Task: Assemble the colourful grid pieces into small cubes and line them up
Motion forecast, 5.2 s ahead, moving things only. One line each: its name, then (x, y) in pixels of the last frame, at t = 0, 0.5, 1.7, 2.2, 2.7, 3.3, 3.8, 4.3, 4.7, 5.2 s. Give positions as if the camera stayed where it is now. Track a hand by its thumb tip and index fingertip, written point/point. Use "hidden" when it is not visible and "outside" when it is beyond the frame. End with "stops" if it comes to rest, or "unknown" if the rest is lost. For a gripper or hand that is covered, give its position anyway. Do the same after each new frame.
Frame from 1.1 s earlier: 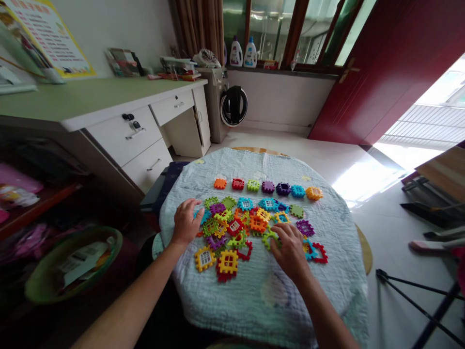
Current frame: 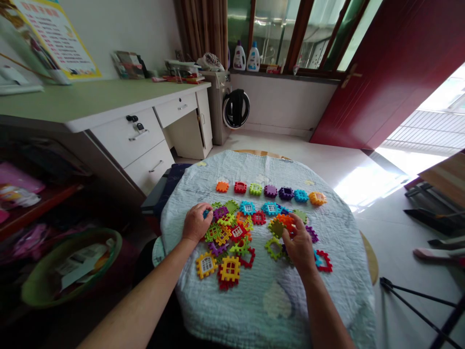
olive green grid piece: (299, 215) (299, 215) (299, 215) (299, 215) (308, 214) (298, 214) (282, 212) (250, 219) (254, 219) (244, 210)
orange grid piece: (286, 223) (262, 235) stops
left hand: (210, 212)/(212, 211) (210, 212)/(212, 212) (209, 212)/(211, 212) (209, 212)/(211, 212) (209, 212)/(211, 212) (209, 212)/(211, 212) (210, 212)/(211, 212) (209, 210)/(209, 206) (251, 230)/(257, 216) (249, 226)/(254, 217)
right hand: (286, 229)/(287, 213) (272, 239)/(267, 231) (268, 236)/(270, 231) (272, 236)/(275, 223) (303, 218)/(304, 207) (299, 222)/(294, 209) (283, 220)/(278, 204) (252, 229)/(248, 206) (310, 219)/(309, 214) (315, 224)/(313, 223)

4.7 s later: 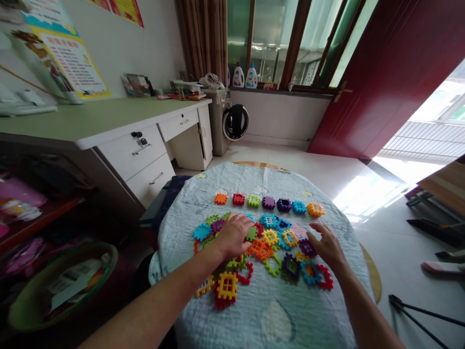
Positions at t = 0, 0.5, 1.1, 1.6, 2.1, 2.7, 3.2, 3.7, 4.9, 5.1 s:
olive green grid piece: (251, 233) (240, 223) (229, 213) (206, 202) (208, 198) stops
left hand: (249, 244)/(255, 228) (247, 240)/(252, 230) (228, 221)/(231, 208) (203, 210)/(207, 200) (202, 204)/(210, 196) (202, 208)/(203, 188) (207, 229)/(206, 224) (209, 232)/(209, 224) (196, 218)/(202, 214) (197, 220)/(203, 218)
right hand: (308, 231)/(308, 226) (314, 237)/(312, 236) stops

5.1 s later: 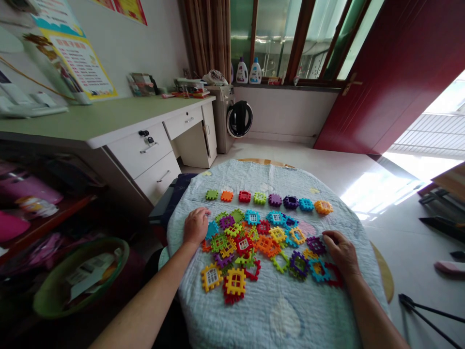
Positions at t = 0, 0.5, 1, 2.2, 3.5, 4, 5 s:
purple window piece: (227, 222) (227, 222) (227, 222) (296, 234) (337, 242) (316, 241) (318, 237)
purple grid piece: (316, 245) (316, 245) (316, 245) (316, 245) (316, 245) (313, 243) (304, 243)
right hand: (325, 237)/(323, 236) (320, 239)/(318, 236) (242, 223)/(240, 217) (291, 238)/(293, 227) (330, 243)/(338, 238) (311, 245)/(318, 238) (323, 241)/(316, 237)

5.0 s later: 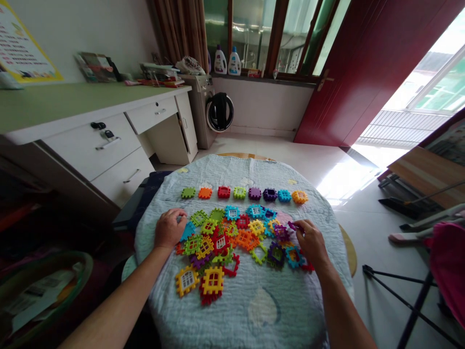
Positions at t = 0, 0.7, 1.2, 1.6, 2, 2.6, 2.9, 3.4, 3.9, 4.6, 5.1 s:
purple window piece: (294, 226) (297, 228) (299, 230) (309, 230) (301, 231) (300, 229) (300, 230) (281, 214) (254, 190) stops
purple grid piece: (282, 233) (282, 232) (298, 231) (300, 232) (299, 231) (300, 231) (299, 232) (281, 216) (254, 193) stops
right hand: (298, 228)/(293, 225) (279, 237)/(281, 222) (302, 229)/(297, 221) (312, 224)/(312, 218) (305, 226)/(306, 223) (298, 235)/(298, 223) (298, 235)/(299, 225) (278, 221)/(278, 209) (255, 196)/(254, 187) (273, 207)/(272, 197) (298, 231)/(296, 227)

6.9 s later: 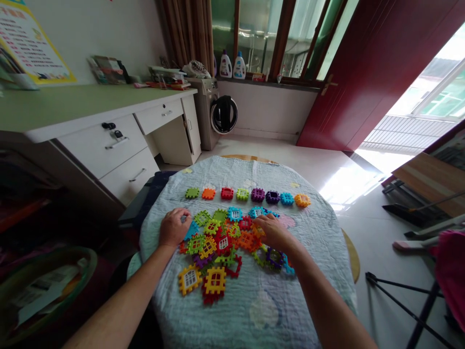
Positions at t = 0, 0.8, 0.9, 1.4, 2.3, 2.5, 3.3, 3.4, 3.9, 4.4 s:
yellow window piece: (259, 231) (280, 220) (290, 221) (291, 225) (306, 197) stops
yellow frame piece: hidden (280, 222) (290, 223) (291, 227) (305, 199) stops
right hand: (266, 236)/(251, 227) (278, 227)/(275, 217) (287, 227)/(286, 217) (288, 230)/(287, 222) (305, 204)/(306, 193) (305, 204)/(302, 193) (307, 209)/(305, 199) (302, 221)/(299, 216) (296, 229)/(292, 226) (263, 220)/(251, 209)

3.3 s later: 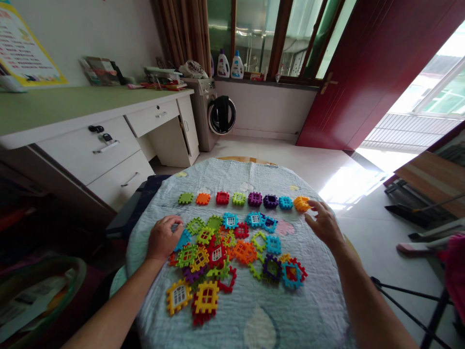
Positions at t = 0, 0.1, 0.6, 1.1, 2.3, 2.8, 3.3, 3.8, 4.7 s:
light blue grid piece: (270, 224) (270, 224) (270, 224) hidden (267, 222) (291, 200) (284, 201) stops
right hand: (306, 214)/(304, 204) (301, 228)/(298, 221) (295, 236)/(291, 232) (260, 226)/(247, 214) (269, 230)/(266, 215) (292, 207)/(287, 195) (289, 207)/(281, 197) (290, 206)/(279, 196) (287, 242)/(284, 236)

